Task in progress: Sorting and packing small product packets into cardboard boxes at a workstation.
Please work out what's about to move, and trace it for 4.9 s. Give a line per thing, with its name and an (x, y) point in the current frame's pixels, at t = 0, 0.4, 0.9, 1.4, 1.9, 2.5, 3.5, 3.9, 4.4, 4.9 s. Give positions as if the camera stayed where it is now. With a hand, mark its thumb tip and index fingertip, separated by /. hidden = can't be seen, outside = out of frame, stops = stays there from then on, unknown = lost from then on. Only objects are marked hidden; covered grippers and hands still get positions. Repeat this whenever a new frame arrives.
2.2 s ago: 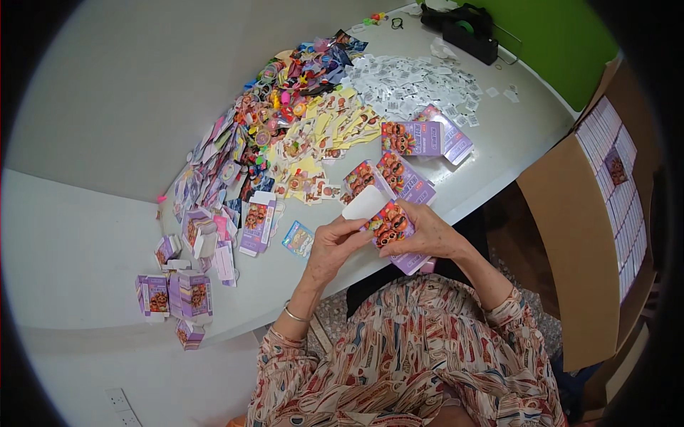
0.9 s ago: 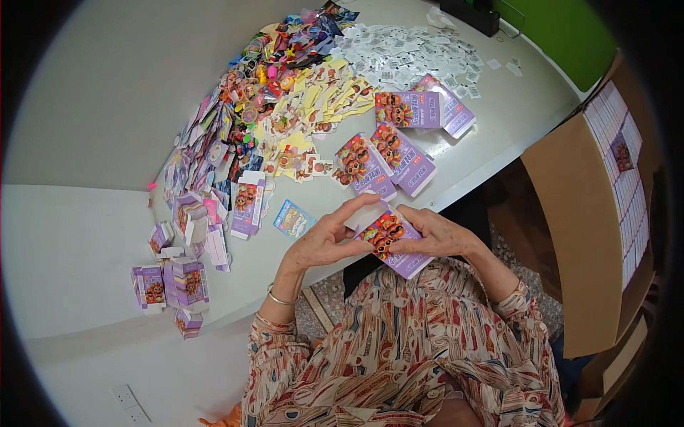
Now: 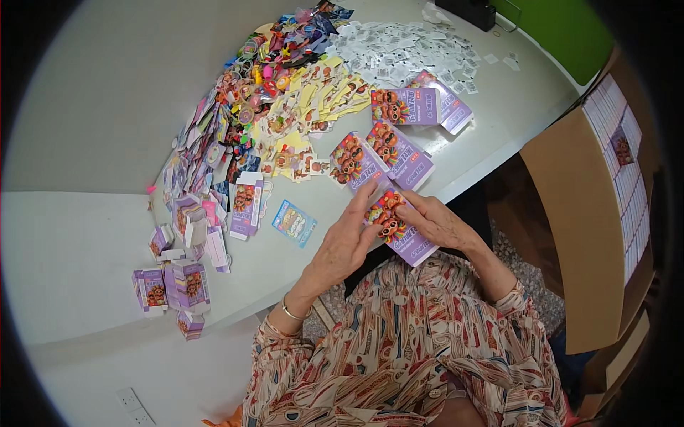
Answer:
purple printed carton: (401, 226) (402, 235) (402, 237) (403, 240) (388, 149) (387, 140) stops
purple printed carton: (244, 207) (244, 207) (244, 207) (244, 207) (249, 198) (267, 187) (374, 196) (375, 197) (385, 218) (390, 239)
left hand: (383, 230)/(380, 190) (371, 211)/(376, 197) (370, 227)/(375, 206) (376, 221)/(379, 202) (268, 206)/(236, 189) (289, 204)/(244, 181) (356, 221)/(359, 218) (342, 215)/(335, 190) (353, 224)/(351, 198) (365, 258)/(366, 194)
right hand: (398, 211)/(388, 203) (396, 213)/(394, 208) (395, 214)/(392, 208) (395, 215)/(394, 208) (402, 144)/(427, 104) (342, 217)/(340, 196) (359, 236)/(387, 162) (364, 226)/(380, 177) (374, 243)/(364, 209) (386, 268)/(375, 224)

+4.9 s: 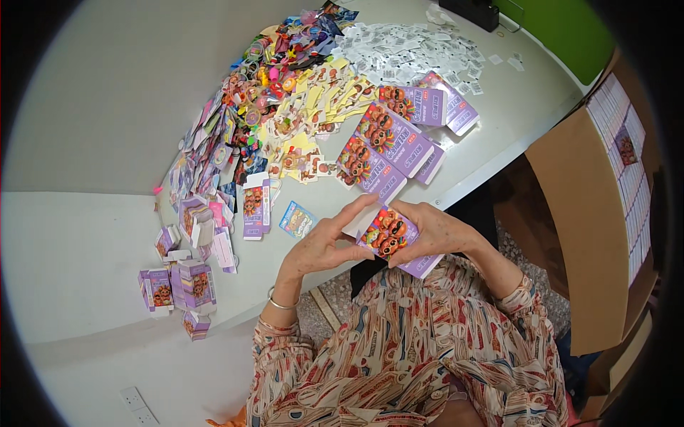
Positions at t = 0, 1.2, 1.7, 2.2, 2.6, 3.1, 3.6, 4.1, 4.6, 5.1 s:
purple printed carton: (398, 239) (406, 232) (409, 232) (397, 193) (338, 145) stops
purple printed carton: (255, 209) (255, 209) (255, 209) (255, 209) (257, 201) (251, 206) (318, 207) (368, 217) (378, 234) (380, 225)
left hand: (372, 258)/(373, 195) (377, 219)/(381, 201) (375, 225)/(381, 204) (356, 183)/(350, 157) (277, 207)/(248, 195) (248, 209)/(231, 203) (290, 208)/(288, 203) (353, 208)/(345, 183) (366, 218)/(366, 214) (373, 213)/(373, 209)
right hand: (393, 268)/(383, 224) (397, 255)/(388, 210) (395, 254)/(390, 216) (416, 217)/(410, 178) (404, 225)/(399, 208) (365, 241)/(367, 223) (337, 213)/(338, 189) (372, 206)/(376, 211) (373, 225)/(382, 202) (373, 245)/(376, 205)

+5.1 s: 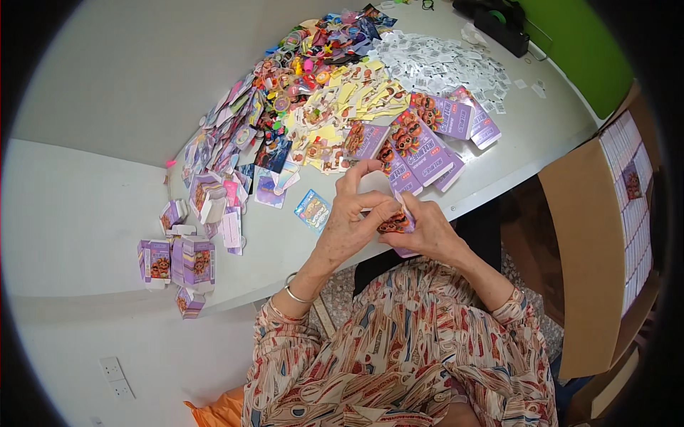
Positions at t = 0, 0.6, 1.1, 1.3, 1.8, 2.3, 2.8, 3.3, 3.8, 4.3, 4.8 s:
purple printed carton: (399, 221) (400, 222) (402, 237) (410, 232) (418, 243) (409, 247) (410, 243) (413, 241) (414, 241) (417, 248) (413, 252)
left hand: (393, 209)/(392, 206) (390, 219)/(385, 199) (395, 217)/(398, 203) (375, 212)/(369, 187) (389, 239)/(388, 214) (390, 253)/(392, 196) (394, 250)/(396, 204) (385, 218)/(388, 205) (381, 235)/(389, 211) (390, 238)/(395, 215) (391, 237)/(392, 212)
right hand: (386, 242)/(394, 204) (387, 240)/(395, 211) (386, 241)/(394, 215) (399, 229)/(393, 215) (406, 231)/(401, 220) (414, 234)/(413, 229) (416, 230)/(414, 223) (414, 230)/(416, 219) (413, 232)/(415, 219) stops

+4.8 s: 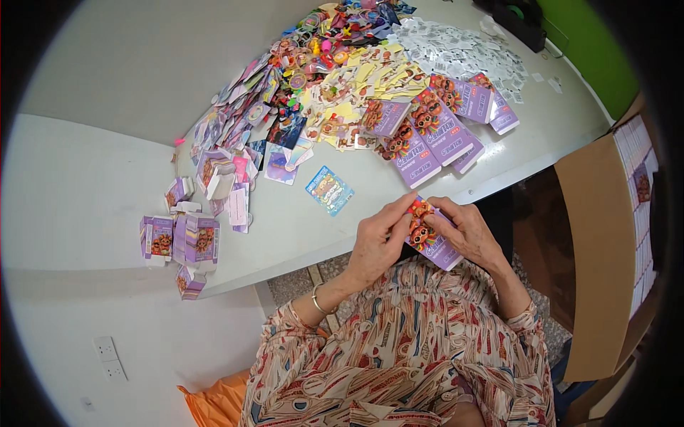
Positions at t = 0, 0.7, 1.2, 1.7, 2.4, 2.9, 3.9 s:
purple printed carton: (431, 233) (418, 177) (422, 154) (426, 162) (411, 181) (378, 189) (374, 189)
blue picture card: (329, 190) (329, 190) (329, 190) (329, 190) (329, 190) (330, 186) (304, 174)
left hand: (407, 217)/(409, 192) (384, 191)/(377, 168) (372, 185)/(376, 169) (375, 182)/(379, 171) (375, 182)/(375, 169) (342, 193)/(336, 182) (271, 178)/(264, 177)
right hand: (430, 217)/(428, 202) (404, 210)/(400, 181) (426, 174)/(412, 159) (425, 183)/(409, 171) (409, 201)/(406, 179) (393, 205)/(393, 184) (395, 203)/(392, 185)

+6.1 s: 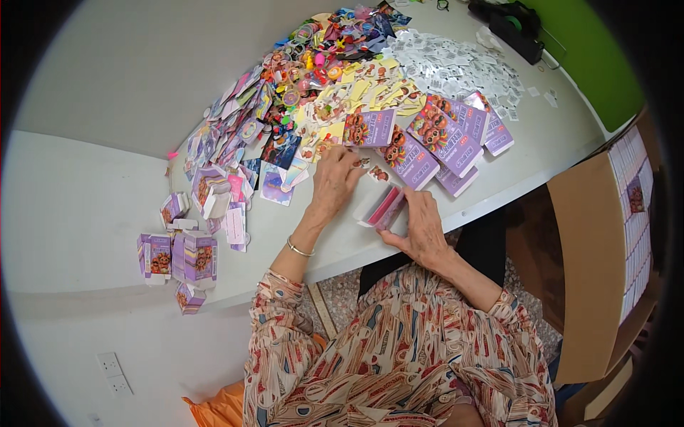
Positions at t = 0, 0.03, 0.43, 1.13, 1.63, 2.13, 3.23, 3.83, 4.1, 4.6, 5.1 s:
purple printed carton: (384, 207) (383, 206) (379, 199) (377, 198) (372, 200) (368, 205) (386, 197) (385, 199) stops
bunch of small white labels: hidden hidden hidden hidden hidden (408, 58) (322, 181) stops
small white barcode label: hidden hidden hidden hidden hidden hidden (323, 237) (321, 231) (322, 231) (334, 204) hidden
left hand: (359, 169)/(356, 158) (358, 169)/(355, 159) (336, 174)/(335, 162) (360, 191)/(365, 179) (400, 86)/(399, 75) (409, 72)/(408, 62) (303, 221)/(301, 215) (328, 230)/(321, 225) (324, 235)/(316, 228) (338, 217)/(336, 212) (363, 199)/(369, 189)
right hand: (387, 230)/(402, 189) (386, 230)/(402, 188) (380, 224)/(399, 184) (376, 223)/(396, 181) (375, 229)/(396, 188) (372, 230)/(394, 193) (383, 224)/(403, 182) (384, 223)/(402, 180) (384, 221)/(402, 180) (381, 224)/(401, 182) (378, 226)/(396, 187)

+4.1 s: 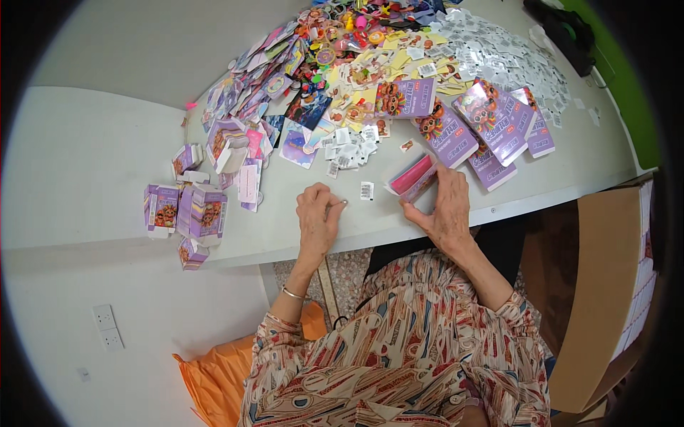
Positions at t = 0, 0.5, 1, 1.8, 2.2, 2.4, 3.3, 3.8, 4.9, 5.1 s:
purple printed carton: (415, 178) (410, 178) (410, 176) (415, 181) (415, 183) (410, 180) (412, 185) (400, 174) (400, 179) (404, 178)
small white barcode label: (341, 202) (359, 175) hidden hidden hidden hidden hidden hidden hidden hidden
dark blue picture card: (308, 110) (308, 110) (308, 110) (308, 110) (308, 110) (308, 110) (308, 110) (316, 113) (285, 96) (284, 91)
left hand: (342, 206)/(335, 198) (361, 189)/(359, 183) (394, 175)/(403, 166) (401, 190)/(402, 172) (399, 188)/(398, 175) (395, 178)/(391, 168) (407, 165)/(405, 158) (312, 112)/(302, 108) (277, 96)/(270, 102) (277, 88)/(271, 102)
right hand: (409, 201)/(435, 162) (406, 204)/(434, 164) (402, 205)/(429, 168) (405, 204)/(432, 160) (400, 203)/(428, 154) (399, 202)/(427, 154) (400, 202)/(417, 154) (397, 199)/(412, 148) (398, 203)/(415, 153) (400, 202)/(418, 153)

